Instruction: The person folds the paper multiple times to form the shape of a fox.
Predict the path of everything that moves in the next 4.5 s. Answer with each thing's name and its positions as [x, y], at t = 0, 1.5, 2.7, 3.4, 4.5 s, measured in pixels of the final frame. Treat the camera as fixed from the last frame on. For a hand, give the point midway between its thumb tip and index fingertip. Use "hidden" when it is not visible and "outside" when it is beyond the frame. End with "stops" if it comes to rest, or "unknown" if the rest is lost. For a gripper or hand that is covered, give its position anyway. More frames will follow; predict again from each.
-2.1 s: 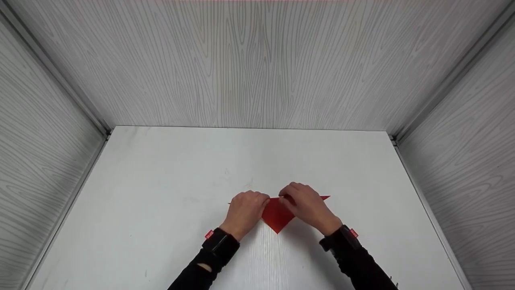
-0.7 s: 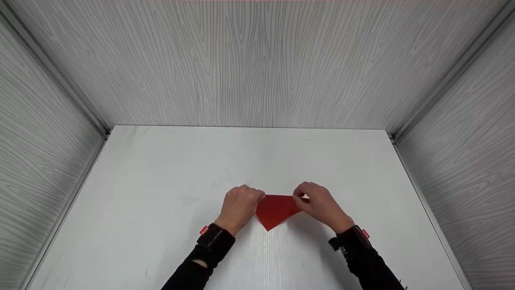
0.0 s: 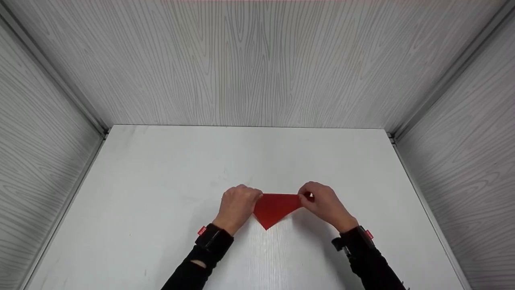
left hand: [259, 190] [248, 188] [266, 191] [274, 191] [264, 190]
right hand: [296, 194] [313, 190] [284, 192] stops

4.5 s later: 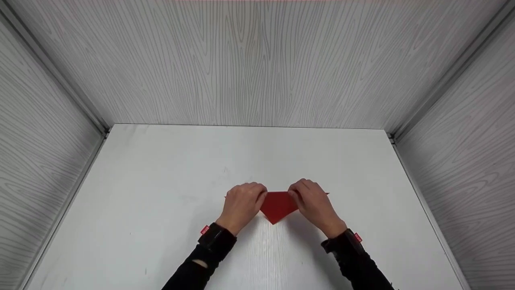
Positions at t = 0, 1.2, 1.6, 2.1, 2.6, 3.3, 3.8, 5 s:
red origami paper: [276, 204] [285, 201] [289, 200] [288, 202] [292, 204] [291, 203] [288, 206] [273, 214]
left hand: [264, 189] [254, 188] [249, 189] [246, 191] [241, 191] [244, 183] [247, 191] [234, 194]
right hand: [285, 189] [298, 186] [302, 186] [301, 186] [302, 187] [303, 188] [298, 189] [305, 194]

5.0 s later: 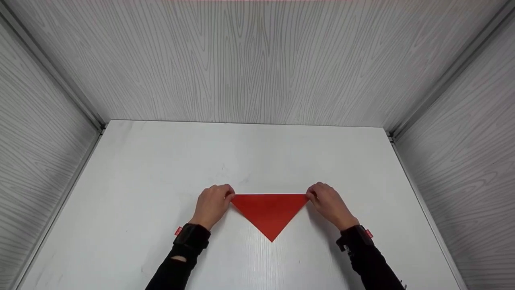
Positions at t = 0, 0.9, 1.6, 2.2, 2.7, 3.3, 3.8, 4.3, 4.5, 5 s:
left hand: [232, 192] [246, 199] [254, 204] stops
right hand: [304, 192] [302, 189] [304, 186] [305, 185] [286, 197] [276, 207] [273, 212] [272, 212] stops

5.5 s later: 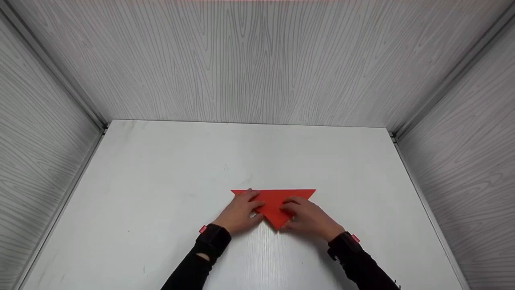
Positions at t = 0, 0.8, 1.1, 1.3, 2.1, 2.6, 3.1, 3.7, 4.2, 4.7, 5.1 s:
right hand: [279, 215] [284, 209] [282, 204] [281, 199] [281, 196] [280, 197] [279, 196] [280, 197] [280, 197] [279, 196] [274, 201]

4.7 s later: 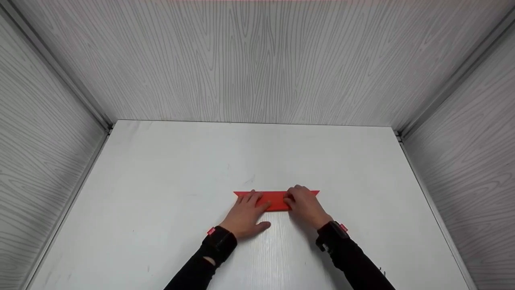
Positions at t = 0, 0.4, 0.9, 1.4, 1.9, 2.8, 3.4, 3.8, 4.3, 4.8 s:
right hand: [282, 196] [277, 201] [276, 204] [276, 205] [280, 205] [295, 205] [299, 205] [292, 203] [283, 205] [284, 205]

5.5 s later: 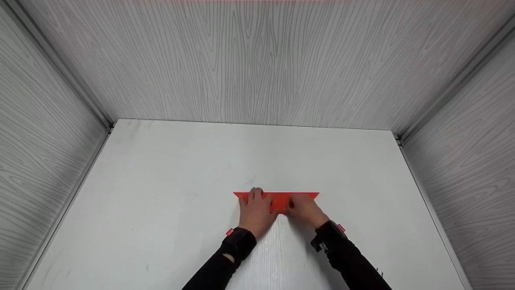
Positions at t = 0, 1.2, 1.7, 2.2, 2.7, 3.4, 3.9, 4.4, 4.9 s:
left hand: [272, 201] [265, 200] [255, 202] stops
right hand: [285, 206] [285, 206] [283, 206] [284, 207] [283, 207] [271, 208] [270, 208] [280, 208] [298, 208]

